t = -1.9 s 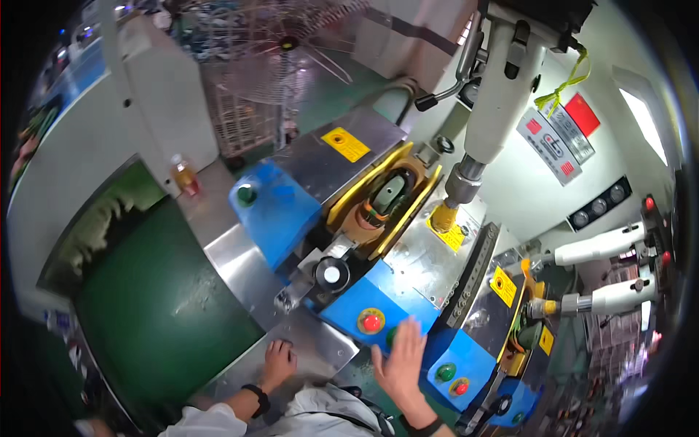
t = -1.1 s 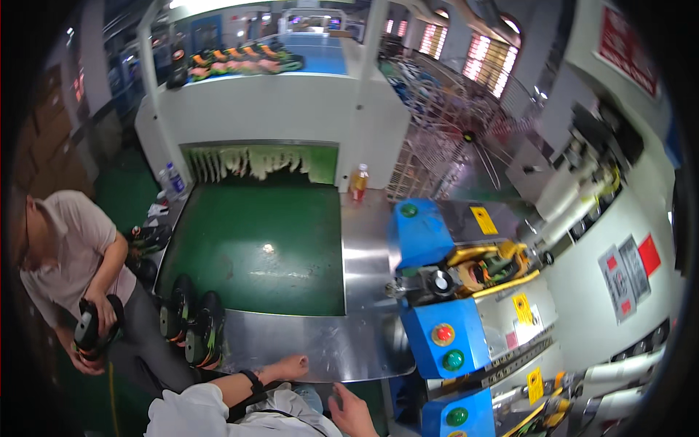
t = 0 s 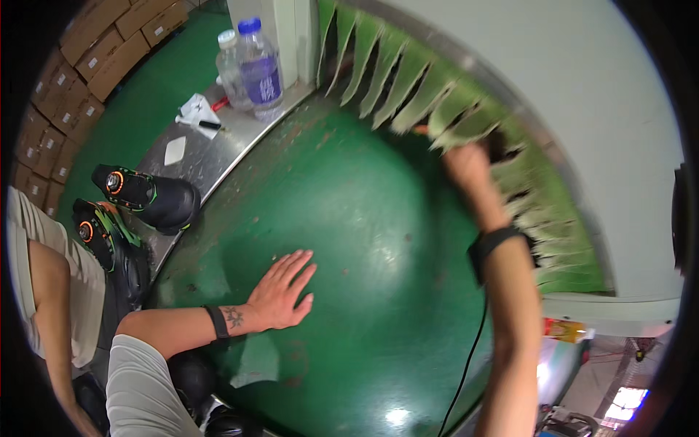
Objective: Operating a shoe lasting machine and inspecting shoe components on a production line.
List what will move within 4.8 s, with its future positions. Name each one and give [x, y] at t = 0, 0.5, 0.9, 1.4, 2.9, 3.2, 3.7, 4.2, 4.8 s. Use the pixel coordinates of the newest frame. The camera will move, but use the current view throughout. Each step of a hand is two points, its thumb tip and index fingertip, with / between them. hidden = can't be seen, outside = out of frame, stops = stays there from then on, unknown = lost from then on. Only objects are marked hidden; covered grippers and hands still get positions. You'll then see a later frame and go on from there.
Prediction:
black sneaker with green and orange trim: [435, 131] [402, 158] [391, 414] outside hidden hidden hidden hidden hidden
left hand: [300, 296]/[303, 266] [309, 299]/[313, 270] [298, 290]/[301, 257] outside unknown
right hand: [432, 144]/[437, 133] [433, 161]/[436, 153] [387, 408]/[416, 384] outside unknown

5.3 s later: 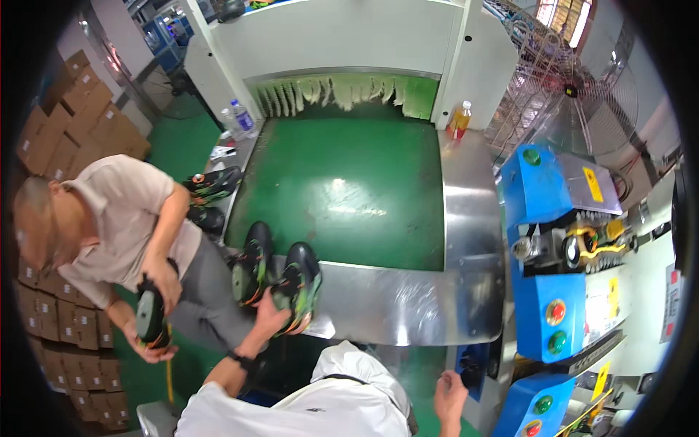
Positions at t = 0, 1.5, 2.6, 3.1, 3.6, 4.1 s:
black sneaker with green and orange trim: [598, 239] [598, 239] [598, 239] [598, 239] [581, 244] [558, 188]
black sneaker with green and orange trim: [296, 286] [296, 264] stops
black sneaker with green and orange trim: hidden hidden [441, 279] [514, 371] [563, 327] [592, 261]
left hand: [288, 311]/[277, 285] [308, 188]/[303, 174] [416, 260]/[425, 286] [498, 347]/[502, 332] [581, 247]/[587, 231] [514, 182]/[519, 169]
right hand: [439, 379]/[444, 373] [376, 91]/[378, 85] [417, 347]/[417, 320] [481, 404]/[491, 391] [518, 390]/[529, 384] [585, 308]/[580, 306]

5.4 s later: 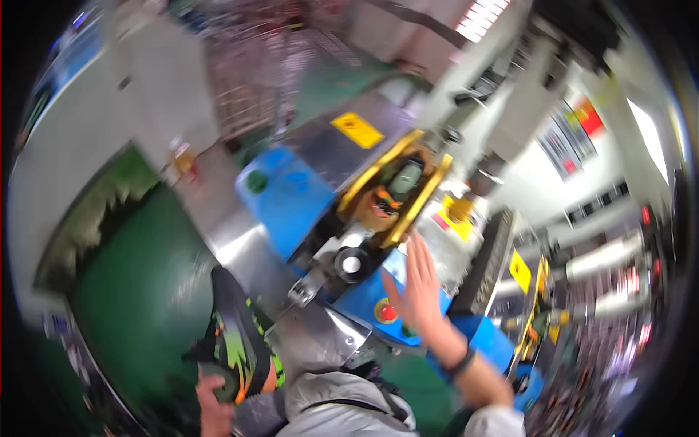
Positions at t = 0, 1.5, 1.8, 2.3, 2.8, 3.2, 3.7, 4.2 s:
black sneaker with green and orange trim: [240, 339] [214, 397] [223, 404] [223, 404] [223, 404] [223, 404] [223, 404] [217, 400]
black sneaker with green and orange trim: [543, 333] [543, 333] [543, 333] [543, 333] [525, 315] [532, 352] [385, 403] [269, 385]
left hand: [221, 378]/[214, 360] [235, 417]/[211, 400] [287, 401]/[284, 379] [359, 408]/[363, 386] [329, 415]/[328, 394] [330, 414]/[327, 396] [333, 417]/[334, 400] [247, 424]/[219, 413]
right hand: [390, 270]/[414, 241] [295, 411]/[283, 395] [325, 411]/[321, 393] [467, 422]/[469, 414] [522, 320]/[529, 320] [542, 360]/[541, 355] [426, 411]/[430, 399] [294, 399]/[287, 370]

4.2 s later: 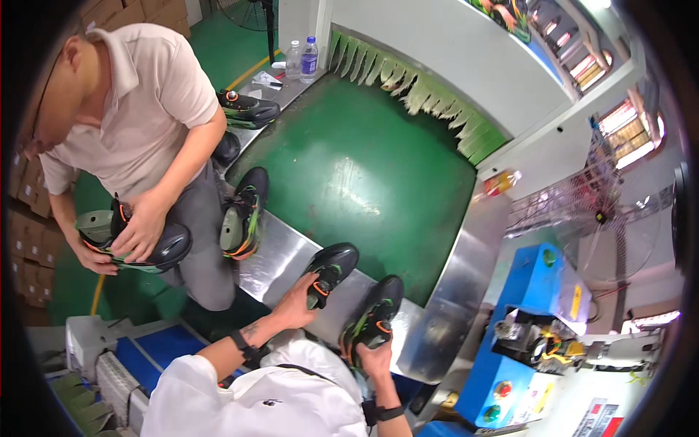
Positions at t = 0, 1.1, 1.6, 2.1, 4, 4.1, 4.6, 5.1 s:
black sneaker with green and orange trim: [330, 271] hidden hidden hidden hidden hidden [137, 244] [137, 244]
black sneaker with green and orange trim: [371, 319] hidden hidden hidden [250, 215] stops
left hand: [313, 307]/[311, 275] [336, 332]/[352, 318] [362, 320]/[380, 312] [359, 306]/[377, 284] [356, 363]/[353, 363] [357, 364]/[353, 364] [350, 320]/[348, 328] [532, 347]/[548, 327]
right hand: [362, 345]/[385, 329] [362, 329]/[370, 320] [373, 405]/[382, 401] outside outside outside outside outside

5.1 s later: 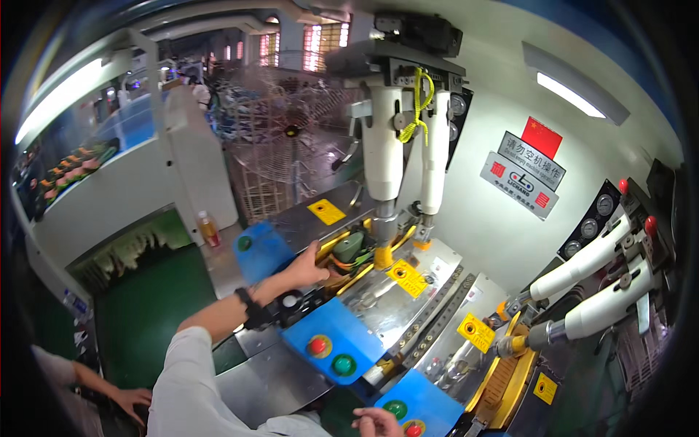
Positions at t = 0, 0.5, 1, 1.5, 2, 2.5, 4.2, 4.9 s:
black sneaker with green and orange trim: [349, 250] [358, 236] [226, 384] [167, 415] [156, 425] stops
left hand: [334, 272]/[328, 244] [329, 241]/[343, 229] [210, 414]/[208, 392] outside/[167, 431] [152, 422]/[132, 411] [129, 389]/[114, 371] [176, 412]/[172, 405] [242, 415]/[213, 403]
right hand: [370, 421]/[368, 416] [351, 411]/[351, 405] [288, 421]/[283, 419] [238, 411]/[237, 407] [170, 431]/[162, 429] outside [163, 428]/[179, 432] [268, 382]/[266, 362]

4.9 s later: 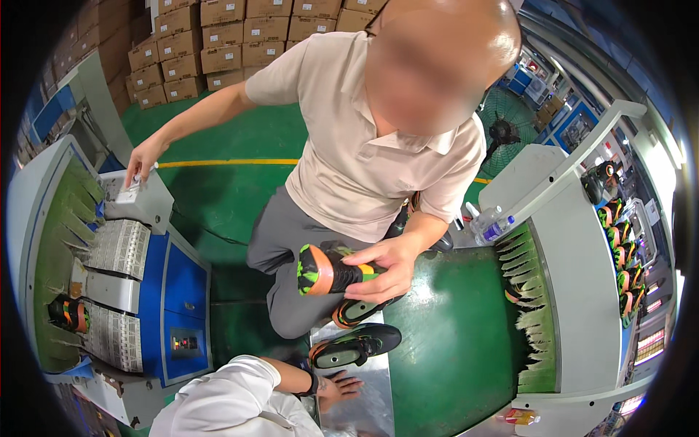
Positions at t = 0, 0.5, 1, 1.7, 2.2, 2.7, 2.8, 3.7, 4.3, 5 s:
left hand: [339, 407]/[363, 391] [313, 410]/[357, 393] unknown
right hand: [361, 436]/[380, 436] [348, 434]/outside [353, 435]/outside [346, 430]/outside [348, 430]/outside [360, 427]/[380, 428] [361, 422]/[374, 421] outside [412, 424]/[422, 424] [356, 426]/[382, 422]

